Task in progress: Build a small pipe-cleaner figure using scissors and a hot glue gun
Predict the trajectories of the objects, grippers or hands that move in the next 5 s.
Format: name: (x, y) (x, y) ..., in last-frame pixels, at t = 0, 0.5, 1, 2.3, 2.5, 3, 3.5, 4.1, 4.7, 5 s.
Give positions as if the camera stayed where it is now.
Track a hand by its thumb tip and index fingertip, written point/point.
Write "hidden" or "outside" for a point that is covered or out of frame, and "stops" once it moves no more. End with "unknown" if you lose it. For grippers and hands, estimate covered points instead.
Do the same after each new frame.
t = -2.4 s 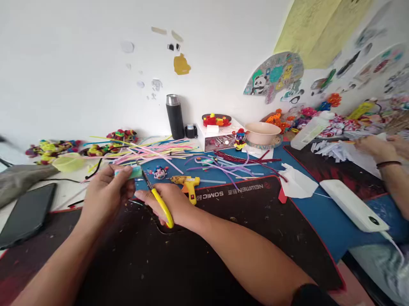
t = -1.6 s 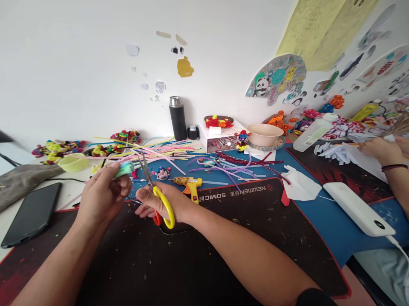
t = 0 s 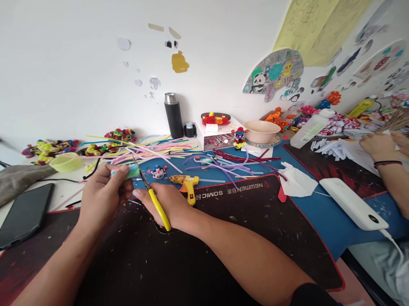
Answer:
scissors with red and yellow handles: (151, 194) (156, 186) (163, 179) (153, 185) (151, 191) (150, 190) (151, 191) (151, 193) (152, 190) (153, 186)
small teal and pink pipe-cleaner figure: (130, 172) (124, 166) (139, 174) (117, 162) (122, 164) (126, 167) (125, 167) (125, 168) (119, 166) (119, 167)
left hand: (132, 164)/(124, 174) (127, 164)/(119, 164) (147, 178)/(141, 169) (120, 165)/(112, 162) (125, 166)/(117, 163) (132, 168)/(123, 164) unknown
right hand: (126, 192)/(147, 204) (135, 180)/(145, 197) (143, 169)/(152, 183) (133, 179)/(140, 193) (126, 190)/(139, 200) (122, 194)/(142, 201) (125, 193)/(146, 202) (129, 195)/(151, 203) (128, 191)/(146, 201) (132, 182)/(141, 194)

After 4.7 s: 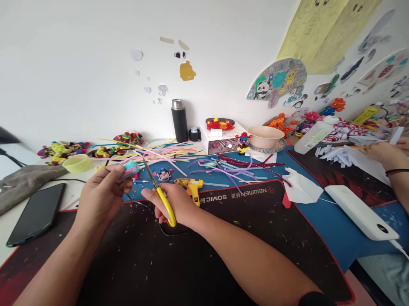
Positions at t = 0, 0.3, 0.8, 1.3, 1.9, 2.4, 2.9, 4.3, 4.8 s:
scissors with red and yellow handles: (158, 192) (160, 188) (156, 194) (155, 195) (156, 195) (157, 195) (157, 198) (170, 183) (168, 185)
small teal and pink pipe-cleaner figure: (128, 167) (129, 168) (127, 170) (130, 169) (133, 171) (135, 171) (134, 172) (147, 173) (149, 178)
left hand: (128, 165)/(121, 171) (128, 165)/(122, 171) (127, 165)/(123, 171) (129, 166)/(124, 172) (134, 168)/(128, 173) (137, 168)/(130, 174) (136, 167)/(128, 174) (144, 177)/(145, 170) (148, 183)/(147, 178)
right hand: (137, 192)/(153, 203) (141, 184)/(148, 196) (132, 197)/(145, 203) (126, 199)/(145, 206) (129, 196)/(151, 206) (138, 195)/(154, 205) (139, 198)/(154, 208) (155, 170)/(155, 186) (153, 170)/(156, 190)

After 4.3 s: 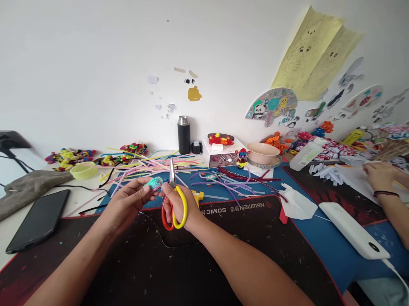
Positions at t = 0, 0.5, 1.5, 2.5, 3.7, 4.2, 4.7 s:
scissors with red and yellow handles: (174, 194) (173, 195) (176, 190) (170, 196) (150, 224) (149, 226) (149, 228)
small teal and pink pipe-cleaner figure: (154, 183) (156, 187) (158, 193) (143, 184) (131, 184) (146, 183) (148, 185)
left hand: (151, 187)/(151, 180) (155, 192)/(153, 187) (157, 190)/(159, 187) (145, 182)/(142, 181) (126, 180)/(131, 175) (145, 181)/(143, 176) (145, 183)/(147, 178)
right hand: (162, 180)/(160, 195) (160, 180)/(160, 200) (156, 186)/(165, 187) (152, 190)/(157, 193) (147, 233)/(149, 217) (146, 234)/(146, 221) (146, 234)/(144, 223)

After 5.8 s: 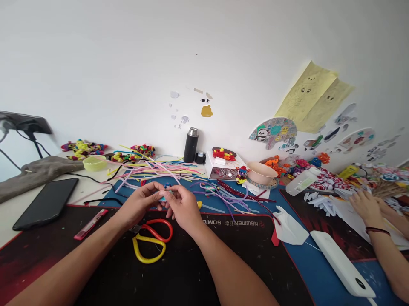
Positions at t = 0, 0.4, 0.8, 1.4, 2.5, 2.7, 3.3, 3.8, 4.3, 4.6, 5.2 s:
right hand: (162, 191)/(163, 191) (169, 185)/(170, 190) (169, 185)/(168, 190) (168, 186)/(169, 192) (169, 185)/(171, 193) (170, 184)/(172, 193) (167, 186)/(169, 193) (172, 183)/(168, 190) (168, 185)/(168, 193) stops

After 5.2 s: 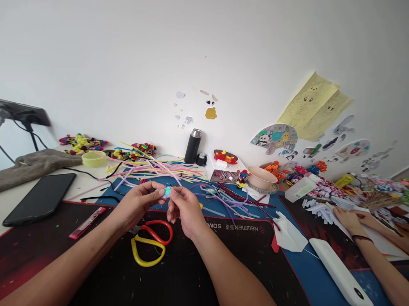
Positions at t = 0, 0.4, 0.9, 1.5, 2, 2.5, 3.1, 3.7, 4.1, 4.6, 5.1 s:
left hand: (167, 191)/(164, 190) (169, 193)/(165, 188) (172, 199)/(165, 191) (171, 193)/(165, 193) (166, 188)/(163, 191) (168, 189)/(163, 191) (166, 188)/(160, 187) (167, 190)/(161, 190) (168, 191)/(164, 191) (167, 190)/(162, 184) (175, 197)/(169, 187)

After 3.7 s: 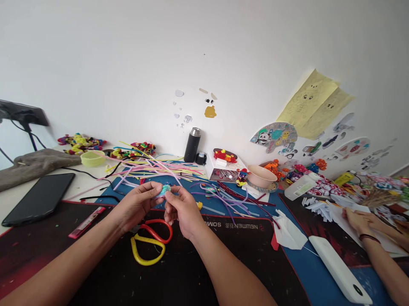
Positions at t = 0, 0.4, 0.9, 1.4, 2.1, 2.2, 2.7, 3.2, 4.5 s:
left hand: (167, 189)/(160, 189) (167, 190)/(163, 190) (166, 189)/(161, 183) (174, 196)/(168, 186) (165, 190)/(163, 183) stops
right hand: (165, 189)/(167, 192) (166, 188)/(168, 192) (173, 182)/(171, 192) (168, 188)/(170, 189) (171, 186)/(170, 191) (170, 186)/(170, 191) (169, 187)/(169, 191) (172, 184)/(172, 195) (169, 187)/(169, 192)

